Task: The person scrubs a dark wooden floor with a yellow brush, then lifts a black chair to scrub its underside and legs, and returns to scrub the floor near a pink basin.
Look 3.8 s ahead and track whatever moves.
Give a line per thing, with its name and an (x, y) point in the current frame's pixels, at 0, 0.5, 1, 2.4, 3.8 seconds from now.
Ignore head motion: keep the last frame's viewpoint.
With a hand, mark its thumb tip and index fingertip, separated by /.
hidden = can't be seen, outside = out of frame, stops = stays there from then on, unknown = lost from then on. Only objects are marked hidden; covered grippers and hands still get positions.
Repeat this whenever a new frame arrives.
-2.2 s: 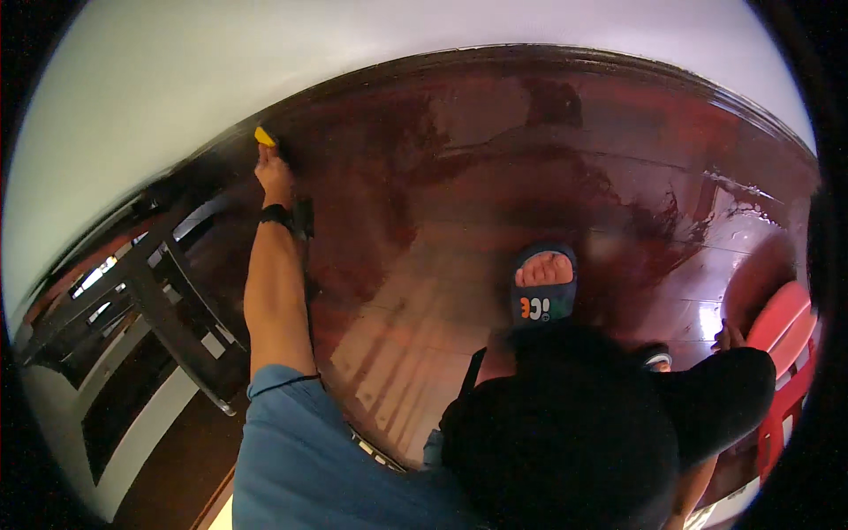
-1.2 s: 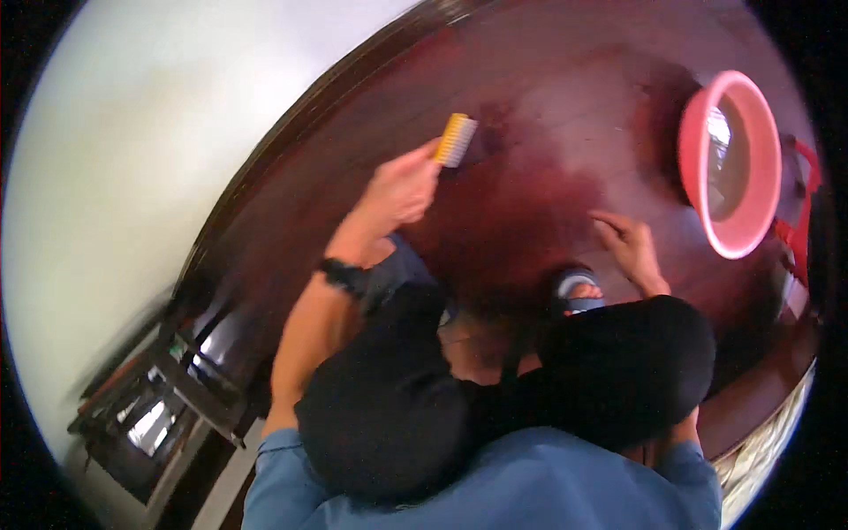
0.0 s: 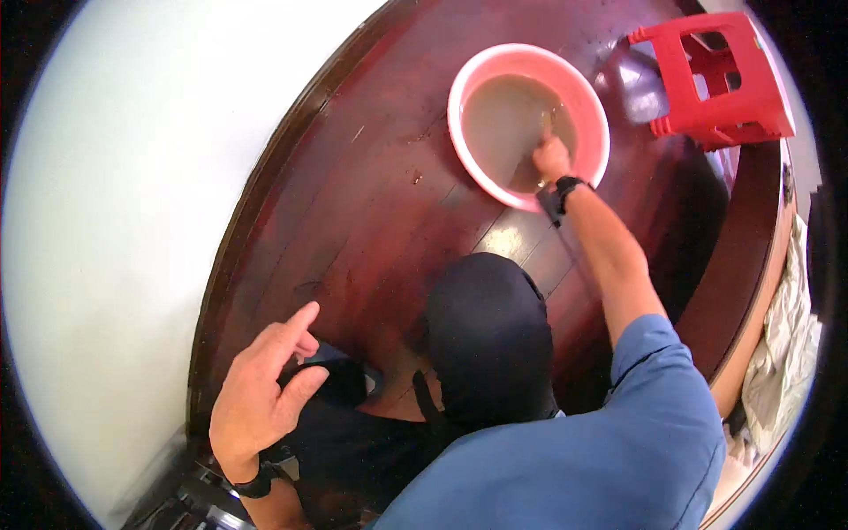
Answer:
yellow scrub brush: (546, 129) (500, 158) (564, 100) (608, 115) hidden
left hand: (322, 372)/(308, 308) (282, 398)/(264, 351) (245, 383)/(227, 339) outside outside
right hand: (528, 149)/(529, 139) (512, 168)/(511, 165) (554, 140)/(560, 140) (613, 127)/(660, 140) unknown

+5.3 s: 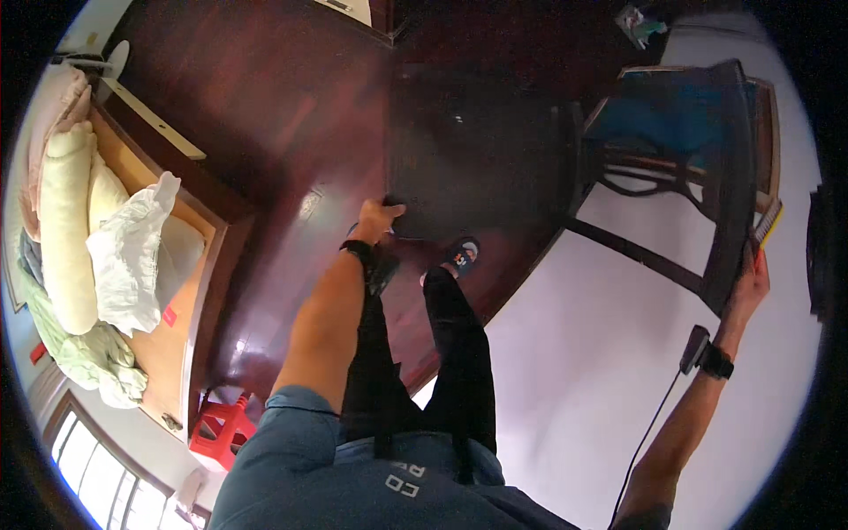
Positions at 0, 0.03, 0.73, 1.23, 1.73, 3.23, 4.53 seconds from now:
yellow scrub brush: (767, 223) (769, 210) outside (650, 16) (423, 259) (367, 230) (383, 135)
black wooden chair: (497, 156) (487, 152) (393, 169) (375, 216) (385, 211) (372, 208) (372, 208)
left hand: (406, 208)/(402, 208) (396, 210)/(392, 210) (409, 271)/(410, 274) (375, 308)/(358, 305) (339, 259)/(317, 234) (337, 258)/(324, 243) (347, 262)/(333, 247)
right hand: (750, 256)/(753, 243) (749, 237)/(752, 223) outside (634, 54)/(639, 26) (431, 278)/(441, 260) (396, 234)/(389, 224) (380, 151)/(386, 141)

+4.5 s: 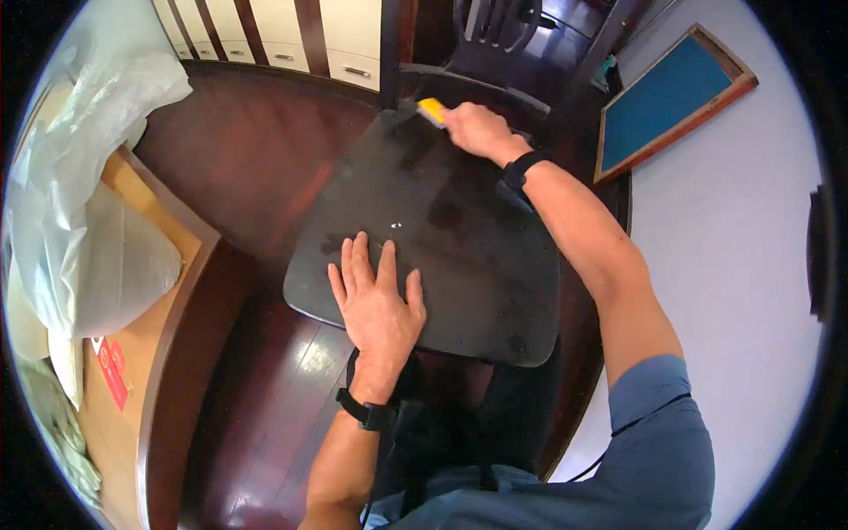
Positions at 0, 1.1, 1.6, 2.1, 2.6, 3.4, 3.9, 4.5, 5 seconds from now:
yellow scrub brush: (433, 113) (414, 110) (388, 111) (385, 110) (370, 148) (346, 192) (347, 273) (410, 210) (399, 235)
left hand: (410, 275)/(385, 247) (416, 277)/(392, 245) (418, 274)/(395, 244) (420, 276)/(397, 247) (419, 272)/(397, 246) (303, 258)/(292, 244) (295, 259)/(289, 245) (299, 253)/(292, 237) (298, 254)/(292, 238)
right hand: (433, 129)/(435, 129) (425, 117)/(431, 121) (402, 124)/(399, 122) (395, 124)/(403, 130) (379, 165)/(388, 169) (364, 210)/(379, 214) (393, 272)/(400, 274) (432, 235)/(433, 237) (432, 243)/(430, 241)

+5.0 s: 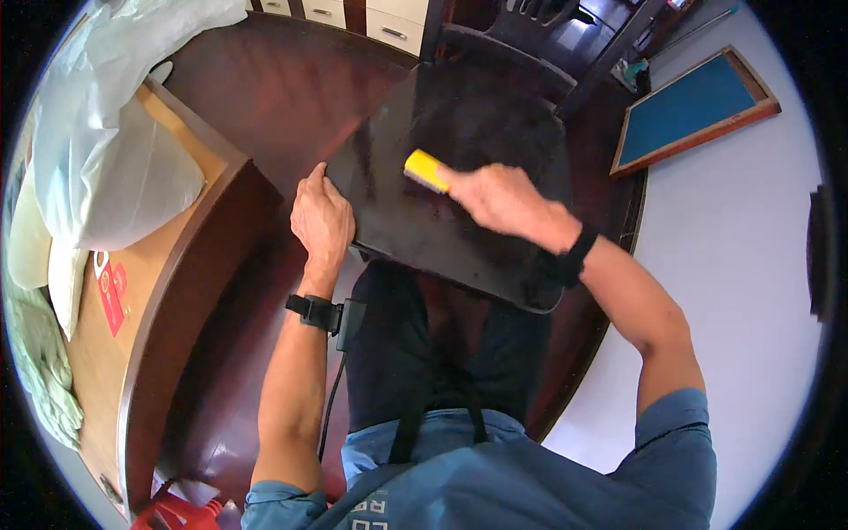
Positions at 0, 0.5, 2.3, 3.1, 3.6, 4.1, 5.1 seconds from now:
yellow scrub brush: (429, 172) (437, 146) (348, 179) (347, 195) (524, 261) (569, 267) (571, 183)
left hand: (329, 178)/(324, 164) (333, 175)/(328, 161) (307, 170)/(342, 163) (291, 176)/(336, 166) (315, 169)/(326, 162) (308, 173)/(318, 163) (366, 170)/(330, 147)
right hand: (461, 183)/(457, 183) (463, 168)/(446, 155) (389, 198)/(384, 192) (376, 214)/(391, 214) (521, 303)/(518, 281) (568, 301)/(571, 271) (577, 210)/(565, 192)

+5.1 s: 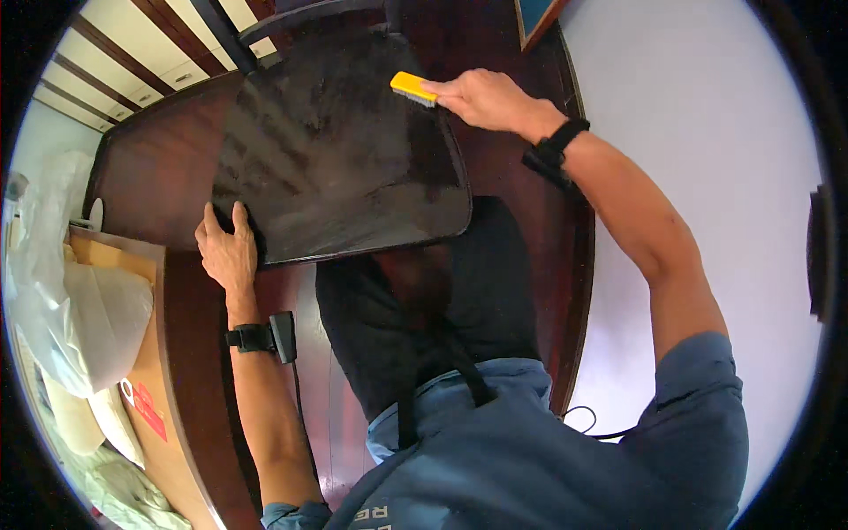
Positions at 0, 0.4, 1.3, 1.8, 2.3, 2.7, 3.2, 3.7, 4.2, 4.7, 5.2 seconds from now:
yellow scrub brush: (416, 90) (409, 92) (389, 86) (388, 58) (379, 93) (369, 88) (362, 134) (322, 198) (328, 227) (323, 183) (319, 123)
left hand: (234, 208)/(203, 210) (226, 214)/(196, 216) (223, 222)/(193, 222) (225, 222)/(194, 222) (227, 220)/(197, 221) (228, 217)/(198, 217) (227, 219)/(198, 221) (222, 224)/(194, 225) (223, 220)/(195, 222) (226, 218)/(197, 218) (228, 214)/(199, 215)
right hand: (438, 110)/(417, 102) (438, 101)/(418, 94) (415, 89)/(406, 90) (409, 58)/(402, 59) (406, 93)/(431, 97) (400, 97)/(394, 101) (398, 146)/(407, 146) (365, 197)/(377, 192) (360, 207)/(357, 210) (359, 178)/(337, 176) (348, 134)/(336, 133)

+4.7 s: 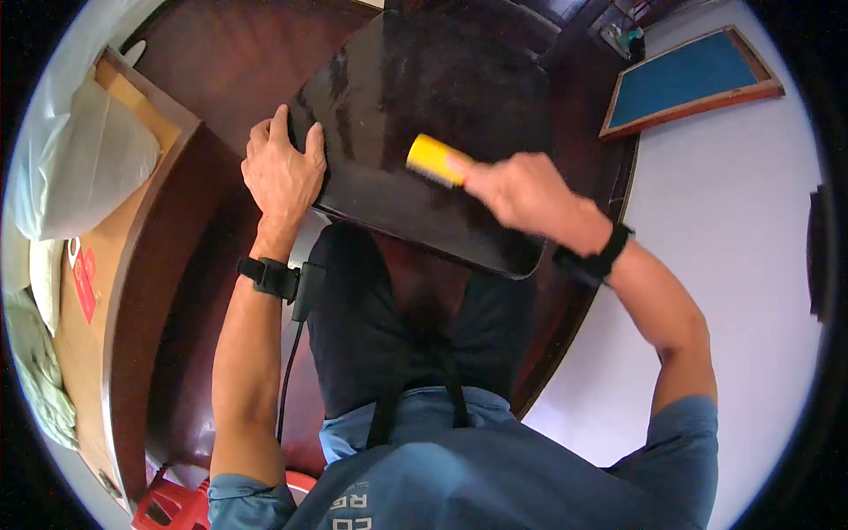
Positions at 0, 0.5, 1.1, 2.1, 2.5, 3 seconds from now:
yellow scrub brush: (440, 162) (466, 107) (450, 80) (348, 68) (342, 83) (330, 115)
left hand: (315, 128)/(281, 109) (320, 126)/(284, 107) (301, 125)/(296, 108) (283, 131)/(288, 120) stops
right hand: (477, 180)/(455, 165) (488, 136)/(474, 126) (462, 116)/(450, 104) (375, 66)/(386, 70) (368, 93)/(364, 91) (365, 113)/(360, 112)

